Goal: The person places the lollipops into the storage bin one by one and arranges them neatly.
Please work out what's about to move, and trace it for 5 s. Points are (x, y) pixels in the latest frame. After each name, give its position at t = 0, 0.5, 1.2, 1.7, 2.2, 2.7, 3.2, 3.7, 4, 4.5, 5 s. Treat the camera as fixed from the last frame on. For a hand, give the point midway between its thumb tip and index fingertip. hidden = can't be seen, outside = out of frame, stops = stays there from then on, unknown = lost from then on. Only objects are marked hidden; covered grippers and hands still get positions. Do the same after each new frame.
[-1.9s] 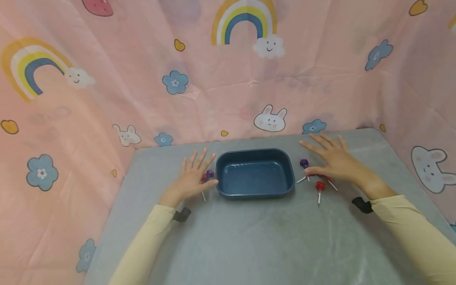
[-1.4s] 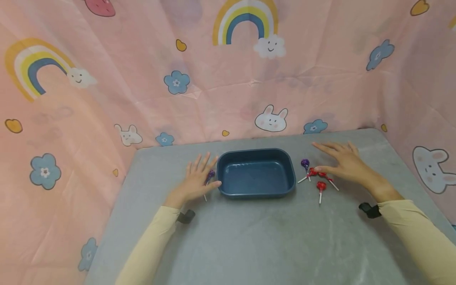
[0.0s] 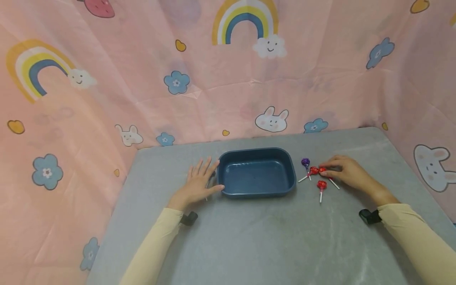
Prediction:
red lollipop: (326, 175) (326, 175) (323, 170) (318, 164) (309, 160) (299, 156) (287, 157) (278, 157) (273, 158) (267, 158) (257, 159)
right hand: (325, 170) (325, 170) (323, 164) (317, 159) (310, 155) (300, 151) (288, 152) (279, 153) (274, 152) (266, 154) (258, 155)

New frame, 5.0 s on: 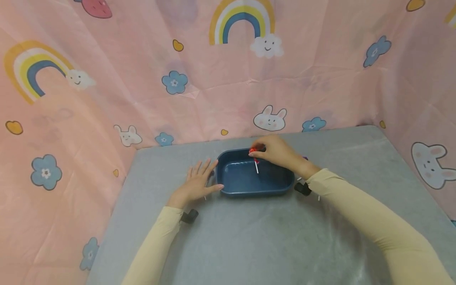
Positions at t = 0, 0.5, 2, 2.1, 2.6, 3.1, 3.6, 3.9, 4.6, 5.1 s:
red lollipop: (254, 158) (245, 158) (229, 168) (229, 168) (228, 170) (227, 173) stops
right hand: (256, 154) (248, 154) (231, 163) (231, 163) (231, 166) stops

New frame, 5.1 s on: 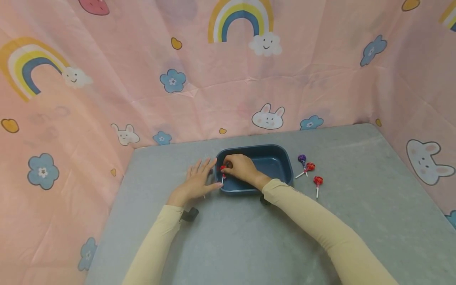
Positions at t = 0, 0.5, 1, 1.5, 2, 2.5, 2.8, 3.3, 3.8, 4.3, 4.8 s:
right hand: (229, 167) (234, 164) (241, 160) (256, 156) (276, 157) (299, 159) (310, 164) (320, 169) (320, 176) (321, 179) (321, 180)

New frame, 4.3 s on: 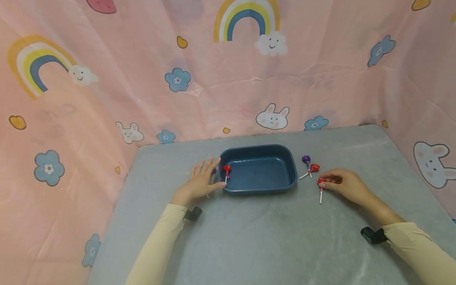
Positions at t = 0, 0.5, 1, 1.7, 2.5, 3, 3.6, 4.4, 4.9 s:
red lollipop: (322, 187) (322, 187) (321, 183) (314, 174) (298, 165) (289, 161) (280, 160) (266, 157) (257, 159)
right hand: (325, 181) (325, 181) (325, 176) (318, 167) (302, 158) (292, 155) (283, 152) (269, 151) (261, 153)

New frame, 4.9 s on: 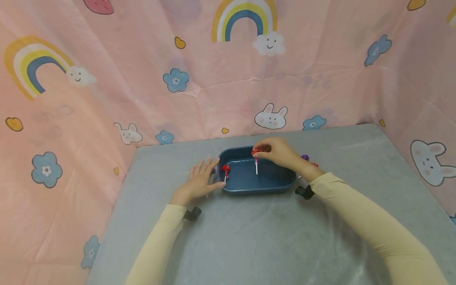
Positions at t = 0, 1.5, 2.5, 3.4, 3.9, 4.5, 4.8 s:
red lollipop: (256, 158) (238, 168) (236, 172) stops
right hand: (260, 153) (242, 163) (240, 165) stops

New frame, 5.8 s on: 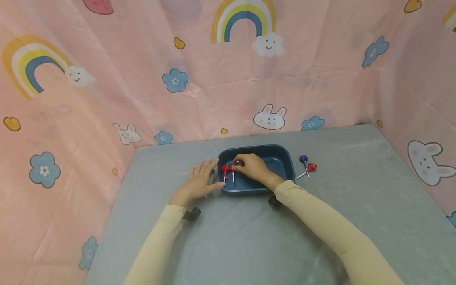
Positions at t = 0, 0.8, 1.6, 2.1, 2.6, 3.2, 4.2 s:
right hand: (239, 165) (252, 161) (290, 148) (310, 152) (318, 160) (316, 163) (317, 164)

